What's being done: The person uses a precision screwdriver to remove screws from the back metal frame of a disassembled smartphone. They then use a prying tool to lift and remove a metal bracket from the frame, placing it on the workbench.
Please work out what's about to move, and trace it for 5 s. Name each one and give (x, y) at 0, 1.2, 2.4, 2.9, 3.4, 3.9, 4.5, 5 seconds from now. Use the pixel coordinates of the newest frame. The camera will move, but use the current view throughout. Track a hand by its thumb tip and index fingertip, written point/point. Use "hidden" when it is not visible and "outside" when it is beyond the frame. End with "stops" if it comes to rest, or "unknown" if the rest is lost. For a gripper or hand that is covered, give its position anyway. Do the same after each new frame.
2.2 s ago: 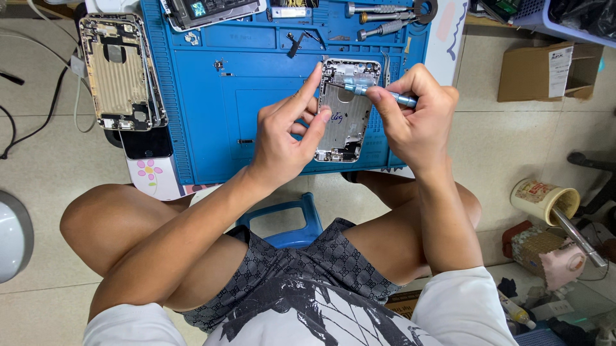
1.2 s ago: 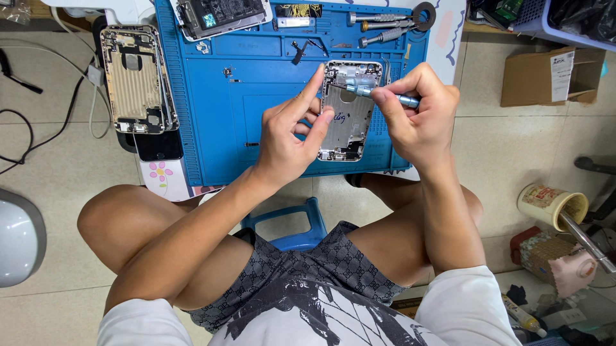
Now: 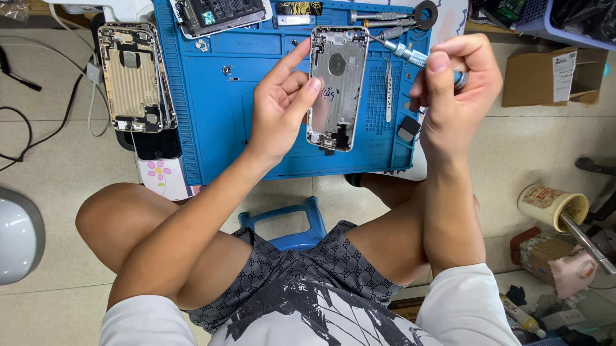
silver smartphone back frame: (335, 89) (319, 97) (329, 101) (328, 102) (334, 108) (336, 113) (318, 96) (350, 71)
light blue precision screwdriver: (422, 60) (420, 56) (419, 58) (379, 81) (381, 83) (386, 82) (407, 83) (394, 96)
left hand: (315, 82)/(307, 41) (305, 84)/(310, 61) (310, 92)/(309, 65) (309, 91)/(314, 66) (316, 98)/(324, 76) (321, 101)/(328, 81) (296, 79)/(302, 88) (330, 104)/(309, 71)
right hand: (437, 52)/(435, 58) (450, 48)/(433, 50) (449, 49)/(431, 52) (396, 78)/(386, 75) (395, 77)/(386, 77) (407, 74)/(394, 77) (377, 82)/(372, 81) (380, 75)/(380, 61)

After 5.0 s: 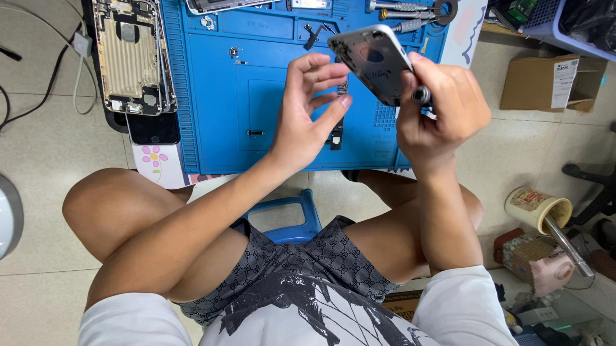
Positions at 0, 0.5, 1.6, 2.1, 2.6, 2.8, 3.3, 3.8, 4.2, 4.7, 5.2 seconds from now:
silver smartphone back frame: (377, 67) (386, 92) (383, 99) (379, 99) (373, 113) (367, 127) (361, 131) (346, 117) (332, 103) (329, 107) (328, 108)
light blue precision screwdriver: (422, 97) (433, 89) (423, 84) (424, 85) (402, 85) (393, 94) (370, 101) (412, 79) (414, 114) (389, 121) (395, 117)
left hand: (347, 99)/(328, 63) (342, 108)/(351, 97) (346, 103)/(350, 103) (339, 102)/(348, 106) (354, 127)/(345, 123) (362, 144)/(351, 137) (363, 141)/(347, 127) (360, 132)/(355, 120) (361, 117)/(356, 108) (356, 115)/(351, 111) (352, 114)/(350, 112)
right hand: (410, 74)/(410, 59) (408, 68)/(399, 76) (394, 75)/(387, 83) (396, 75)/(387, 83) (376, 88)/(370, 98) (366, 103)/(367, 116) (346, 112)/(345, 132) (379, 72)/(371, 80) (363, 108)/(365, 102) (364, 109)/(364, 114) (366, 117)/(369, 120)

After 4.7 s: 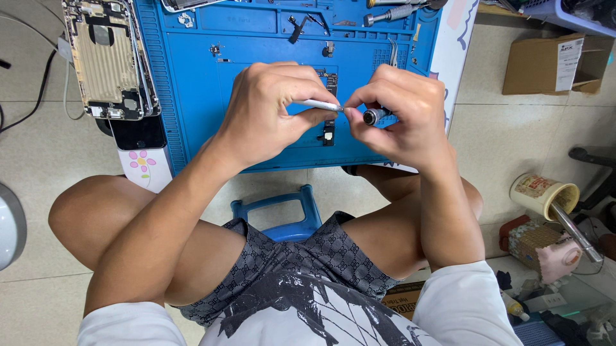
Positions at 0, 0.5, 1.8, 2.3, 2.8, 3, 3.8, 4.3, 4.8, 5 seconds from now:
silver smartphone back frame: (313, 103) (313, 105) (378, 58) (370, 71) (354, 88) (347, 90) (312, 27) (334, 42) (313, 26) (299, 18)
light blue precision screwdriver: (377, 115) (383, 110) (424, 69) (413, 86) (398, 105) (394, 111) (454, 64) (425, 62) (420, 54) (466, 50)
left hand: (342, 110)/(337, 106) (338, 109)/(335, 108) (330, 83)/(349, 100) (323, 94)/(317, 59) (313, 81)/(305, 74) (316, 83)/(302, 75) (298, 50)/(298, 44) (301, 55)/(302, 67) (284, 54)/(252, 19) (257, 41)/(252, 11)
right hand: (351, 103)/(351, 109) (353, 111)/(357, 114) (389, 66)/(387, 81) (379, 72)/(375, 73) (364, 89)/(357, 75) (362, 85)/(356, 73) (469, 46)/(433, 50) (412, 55)/(403, 56) (425, 47)/(413, 50) (508, 39)/(463, 44)

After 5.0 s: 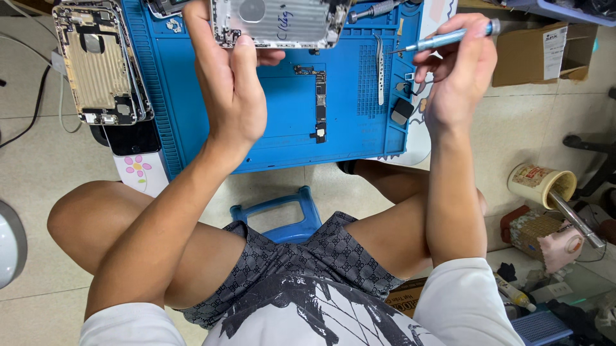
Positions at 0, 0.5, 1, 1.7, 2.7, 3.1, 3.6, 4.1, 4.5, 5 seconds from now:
silver smartphone back frame: (279, 15) (318, 60) (335, 64) (336, 67) (326, 64) (334, 64) (309, 80) (312, 71) (316, 66) (318, 65)
light blue precision screwdriver: (445, 39) (370, 62) (377, 54) (382, 57) (376, 68) (385, 61) (376, 69) (355, 61) (351, 70) (346, 68)
left hand: (240, 39)/(233, 11) (283, 61)/(263, 30) (312, 74)/(319, 56) (321, 82)/(325, 70) (312, 73)/(314, 63) (320, 80)/(311, 55) (292, 60)/(280, 36) (295, 63)/(291, 30) stops
right hand: (482, 25)/(442, 34) (375, 57)/(366, 50) (387, 39)/(377, 44) (391, 40)/(382, 51) (375, 60)/(373, 61) (397, 48)/(389, 54) (370, 71)/(379, 62) (351, 61)/(354, 53) (344, 68)/(349, 65) (338, 68)/(344, 63)

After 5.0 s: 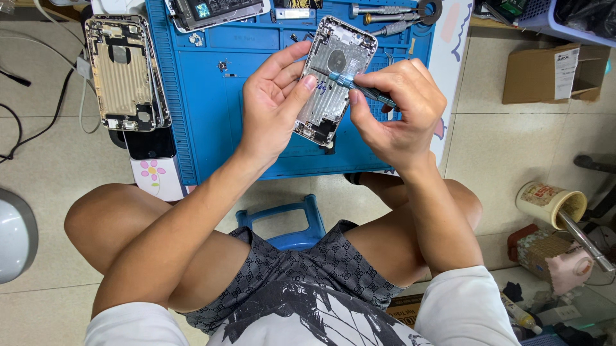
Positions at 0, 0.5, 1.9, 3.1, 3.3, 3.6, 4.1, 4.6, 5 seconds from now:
right hand: (352, 87)/(358, 82) (351, 86)/(356, 82) (353, 95)/(376, 89) (349, 95)/(368, 93) (354, 91)/(366, 101) stops

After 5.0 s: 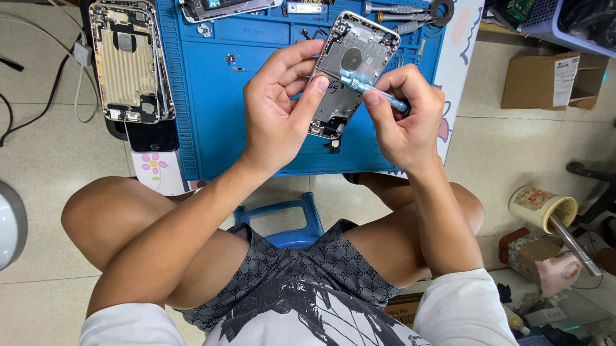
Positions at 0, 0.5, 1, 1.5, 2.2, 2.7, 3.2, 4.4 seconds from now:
silver smartphone back frame: (347, 77) (348, 82) (347, 83) (345, 85) (350, 95) (352, 97) (353, 95) (347, 101)
light blue precision screwdriver: (369, 90) (370, 95) (368, 96) (365, 97) (371, 103) (372, 102) (372, 102) (368, 110)
left hand: (324, 79)/(320, 46) (328, 86)/(324, 53) (328, 87)/(325, 56) (327, 86)/(322, 56) (331, 94)/(330, 68) (334, 97)/(331, 70) (333, 97)/(331, 69) (329, 104)/(328, 79)
right hand: (370, 88)/(378, 99) (372, 90)/(377, 109) (371, 93)/(373, 111) (363, 98)/(373, 109) (372, 92)/(377, 114) (367, 98)/(380, 111) (368, 99)/(379, 114) (365, 109)/(369, 115)

